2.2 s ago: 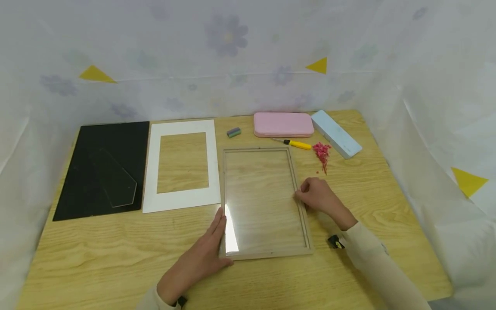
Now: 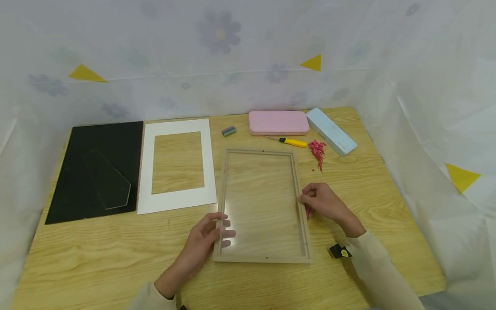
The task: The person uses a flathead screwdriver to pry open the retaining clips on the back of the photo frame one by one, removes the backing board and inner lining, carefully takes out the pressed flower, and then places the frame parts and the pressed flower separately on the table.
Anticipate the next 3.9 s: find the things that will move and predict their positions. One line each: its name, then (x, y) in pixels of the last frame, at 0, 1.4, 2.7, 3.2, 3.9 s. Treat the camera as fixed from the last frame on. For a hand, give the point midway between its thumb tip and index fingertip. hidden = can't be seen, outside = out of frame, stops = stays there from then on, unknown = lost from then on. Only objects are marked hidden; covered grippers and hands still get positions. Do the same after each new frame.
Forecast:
wooden photo frame: (262, 203) (288, 215) (356, 236) (357, 235) (353, 231)
left hand: (227, 222) (218, 224) (224, 221) (232, 225) (232, 232)
right hand: (302, 197) (326, 207) (393, 228) (395, 227) (388, 216)

